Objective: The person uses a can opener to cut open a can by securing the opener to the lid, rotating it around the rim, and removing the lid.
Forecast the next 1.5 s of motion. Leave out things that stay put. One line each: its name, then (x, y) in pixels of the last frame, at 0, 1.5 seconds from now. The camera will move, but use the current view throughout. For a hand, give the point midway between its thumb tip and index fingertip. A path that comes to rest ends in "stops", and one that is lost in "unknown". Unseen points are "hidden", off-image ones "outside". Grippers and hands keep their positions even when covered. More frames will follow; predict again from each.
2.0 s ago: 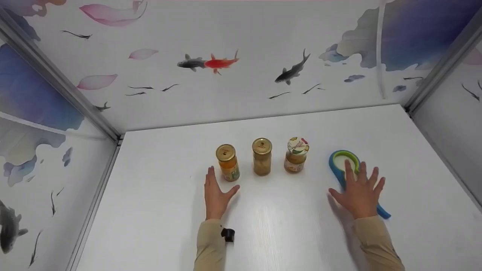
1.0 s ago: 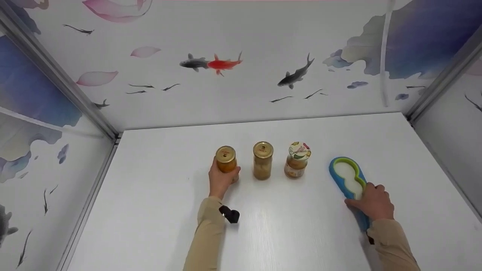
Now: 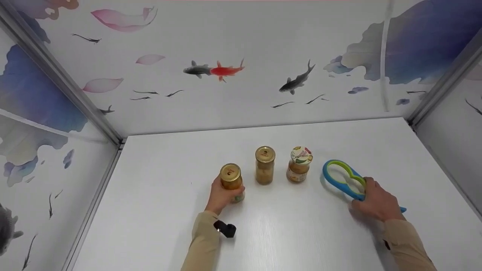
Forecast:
glass jar of orange fruit: (233, 184) (258, 193)
blue and green jar opener: (352, 184) (327, 166)
gold metal jar lid: (230, 172) (258, 182)
left hand: (242, 179) (268, 190)
right hand: (360, 192) (340, 171)

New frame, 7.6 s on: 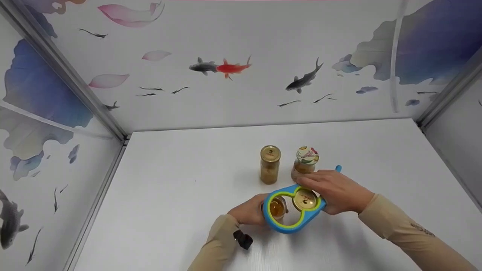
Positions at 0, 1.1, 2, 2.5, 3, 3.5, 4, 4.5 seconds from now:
glass jar of orange fruit: (277, 211) (250, 193) (235, 176) (233, 173) (231, 171) stops
blue and green jar opener: (297, 205) (301, 221) (305, 222) (305, 222) (308, 224) (310, 223) (309, 223) (304, 227)
gold metal jar lid: (305, 199) (308, 217) (312, 219) (312, 219) (316, 221) (317, 221) (316, 222) (311, 226)
left hand: (285, 213) (261, 194) (247, 175) unknown
right hand: (306, 195) (313, 213) (317, 216) (318, 217) (322, 219) (325, 221) (324, 223) (319, 226)

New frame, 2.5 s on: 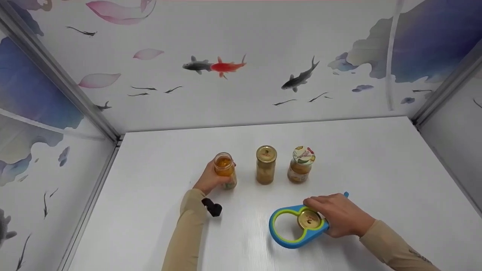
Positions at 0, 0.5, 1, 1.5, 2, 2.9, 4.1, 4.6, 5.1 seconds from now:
blue and green jar opener: (302, 223) (305, 224) (306, 224) (305, 224) (301, 228) (288, 229) (279, 230) (282, 230) (300, 222)
gold metal jar lid: (309, 220) (313, 221) (314, 221) (312, 222) (308, 226) (295, 228) (286, 229) (281, 226) (275, 223)
right hand: (315, 217) (318, 219) (322, 221) (321, 223) (315, 226) (301, 225) (293, 226) (296, 227) (310, 222)

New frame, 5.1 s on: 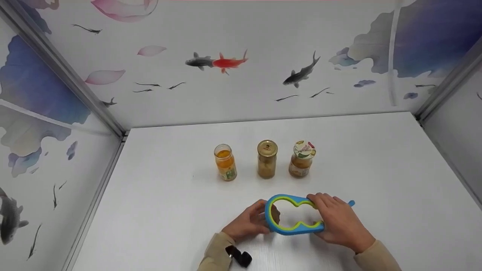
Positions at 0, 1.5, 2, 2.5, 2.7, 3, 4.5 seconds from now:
blue and green jar opener: (300, 215) (309, 217) (308, 218) (310, 219) (310, 220) (311, 220) (315, 217)
gold metal jar lid: (275, 215) (235, 201) (225, 195) stops
left hand: (278, 218) (243, 201) (233, 196) (235, 197) (236, 197) (240, 193) (266, 168)
right hand: (310, 215) (320, 220) (319, 221) (320, 221) (321, 222) (321, 223) (324, 220)

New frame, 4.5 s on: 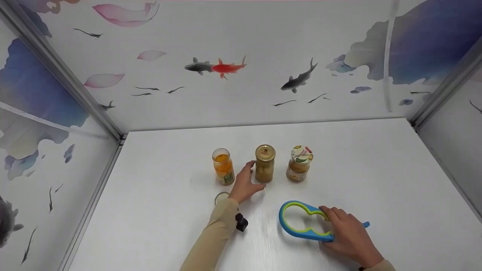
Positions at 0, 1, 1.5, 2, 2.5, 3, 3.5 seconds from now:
glass jar of pale yellow fruit: (264, 166) (265, 166) (266, 171) (267, 177) (272, 185) (276, 192) (281, 200)
blue and green jar opener: (313, 222) (315, 223) (314, 221) (312, 217) (309, 205) (298, 193) (288, 190)
gold metal jar lid: (265, 153) (265, 153) (267, 159) (268, 166) (276, 175) (280, 182) (284, 190)
left hand: (264, 173) (272, 164) (274, 168) (277, 174) (284, 181) unknown
right hand: (322, 225) (323, 227) (324, 225) (322, 220) (319, 207) (309, 195) (301, 190)

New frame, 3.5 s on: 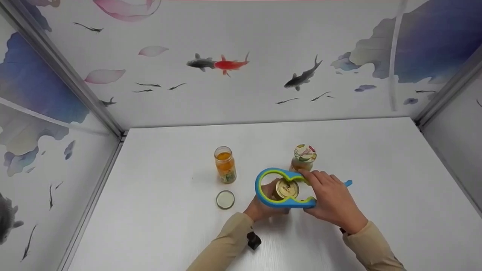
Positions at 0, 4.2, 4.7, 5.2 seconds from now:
glass jar of pale yellow fruit: (284, 199) hidden (276, 215) (272, 213)
blue and green jar opener: (291, 189) (292, 211) (307, 210) (319, 211)
gold metal jar lid: (287, 189) (301, 209) (316, 208) (327, 210)
right hand: (304, 189) (305, 207) (319, 206) (331, 210)

